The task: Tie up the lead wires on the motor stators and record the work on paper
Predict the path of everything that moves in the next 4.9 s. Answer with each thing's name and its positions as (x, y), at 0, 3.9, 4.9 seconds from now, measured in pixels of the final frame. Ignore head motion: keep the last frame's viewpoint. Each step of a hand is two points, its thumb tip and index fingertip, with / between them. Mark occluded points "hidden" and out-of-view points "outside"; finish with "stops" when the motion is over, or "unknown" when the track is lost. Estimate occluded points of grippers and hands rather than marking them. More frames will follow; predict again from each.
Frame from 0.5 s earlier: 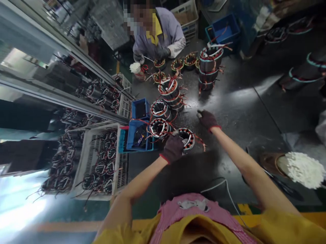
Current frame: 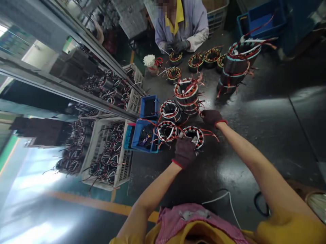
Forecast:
wound motor stator with red and white leads: (192, 138) (143, 179) (142, 180)
left hand: (198, 152)/(198, 140) (131, 182)/(133, 168) (130, 182)/(134, 168)
right hand: (202, 117)/(202, 116) (158, 139)/(160, 133) (160, 137)/(162, 133)

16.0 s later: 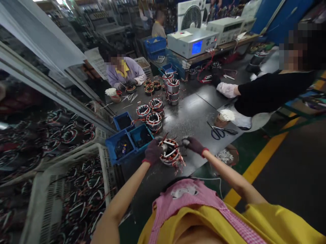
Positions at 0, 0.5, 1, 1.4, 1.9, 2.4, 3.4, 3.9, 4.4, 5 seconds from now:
wound motor stator with red and white leads: (169, 150) (171, 146) (171, 147) (171, 147) (172, 149) (172, 150) (173, 149) (177, 139) (187, 136) (187, 136)
wound motor stator with red and white leads: (173, 160) (171, 161) (171, 161) (171, 161) (171, 161) (171, 161) (171, 161) (171, 161) (172, 151) (171, 154)
left hand: (164, 146)/(164, 141) (160, 142)/(163, 139) (166, 136)/(169, 136) (164, 141)/(165, 138) (173, 143)/(173, 142) unknown
right hand: (184, 141)/(182, 144) (173, 143)/(171, 141) (175, 143)/(174, 141) (174, 143)/(171, 140) (175, 143)/(172, 139) (172, 146)/(169, 144) (173, 139)/(172, 139) (167, 139)/(169, 139) (186, 139)/(188, 144) (174, 145)/(172, 143)

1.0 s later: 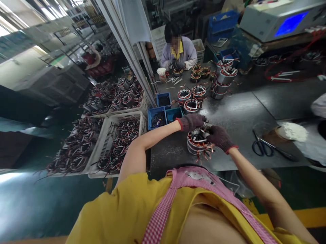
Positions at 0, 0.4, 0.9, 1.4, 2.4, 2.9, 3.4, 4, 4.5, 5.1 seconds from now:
wound motor stator with red and white leads: (198, 138) (198, 137) (199, 139) (199, 140) (201, 139) (207, 133) (219, 134) stops
wound motor stator with red and white leads: (198, 148) (198, 148) (198, 148) (198, 148) (198, 148) (198, 148) (199, 141) stops
left hand: (198, 125)/(201, 126) (195, 128)/(196, 126) (203, 134)/(202, 133) unknown
right hand: (205, 135)/(204, 133) (203, 134)/(202, 130) (204, 134)/(202, 130) (202, 136)/(198, 133) (205, 129)/(203, 130) (198, 128)/(199, 129) (217, 136)/(217, 142) (202, 137)/(201, 134) (202, 136)/(201, 134) (200, 136)/(197, 134)

